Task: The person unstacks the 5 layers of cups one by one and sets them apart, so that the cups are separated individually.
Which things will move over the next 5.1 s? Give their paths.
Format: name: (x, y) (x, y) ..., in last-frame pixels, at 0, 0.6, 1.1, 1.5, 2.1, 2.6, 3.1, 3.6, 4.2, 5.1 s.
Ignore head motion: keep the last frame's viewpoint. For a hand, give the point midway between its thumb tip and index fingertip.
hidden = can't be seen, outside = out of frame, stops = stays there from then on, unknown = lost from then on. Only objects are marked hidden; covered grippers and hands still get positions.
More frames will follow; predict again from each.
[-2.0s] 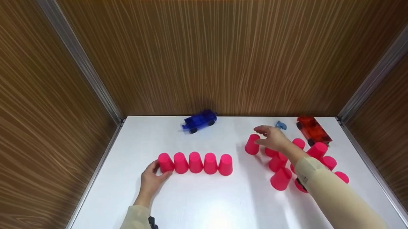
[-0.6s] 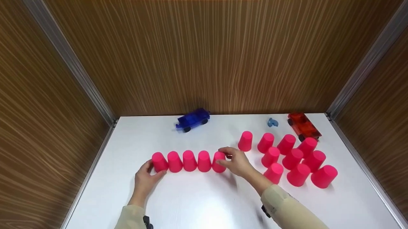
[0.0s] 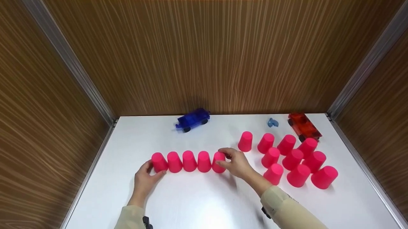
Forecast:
pink plastic cup: (219, 162) (228, 159) (245, 155) (249, 155) stops
right hand: (221, 155) (231, 151) (247, 146) (251, 146) (251, 147) (251, 146) (252, 147) (252, 141) (220, 144) (205, 154)

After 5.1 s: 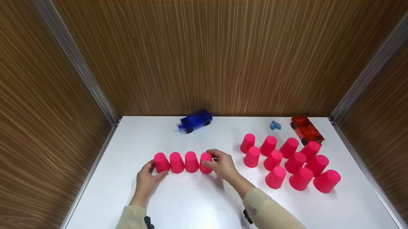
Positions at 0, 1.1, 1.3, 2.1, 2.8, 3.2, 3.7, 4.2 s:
pink plastic cup: (206, 163) (216, 171) (222, 172) (248, 175) (252, 175) stops
right hand: (208, 155) (218, 163) (225, 163) (253, 167) (257, 167) (257, 167) (257, 166) (244, 156)

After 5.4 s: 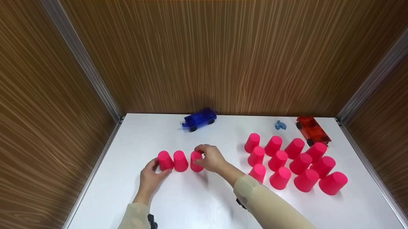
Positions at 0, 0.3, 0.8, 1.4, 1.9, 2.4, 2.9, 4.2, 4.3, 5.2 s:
pink plastic cup: (196, 162) (208, 154) (230, 141) (236, 143) stops
pink plastic cup: (180, 161) (180, 161) (180, 161) (180, 161) (180, 161) (180, 161) (180, 161) (181, 163) (183, 164) (224, 174)
right hand: (198, 154) (209, 146) (232, 134) (239, 136) (238, 137) (237, 138) (233, 133) (182, 156) (185, 156) (227, 167)

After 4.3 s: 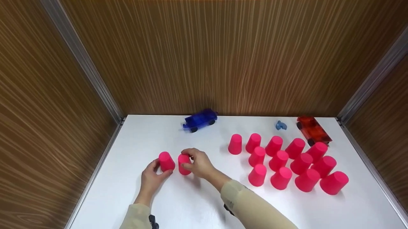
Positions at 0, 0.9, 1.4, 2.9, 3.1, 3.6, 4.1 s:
pink plastic cup: (184, 165) (225, 175) (234, 178) stops
pink plastic cup: (166, 162) (166, 161) (166, 161) (206, 148) (213, 149) (220, 152) (221, 153)
left hand: (170, 163) (170, 163) (170, 163) (209, 150) (217, 151) (225, 153) (225, 153)
right hand: (186, 157) (228, 167) (238, 171) stops

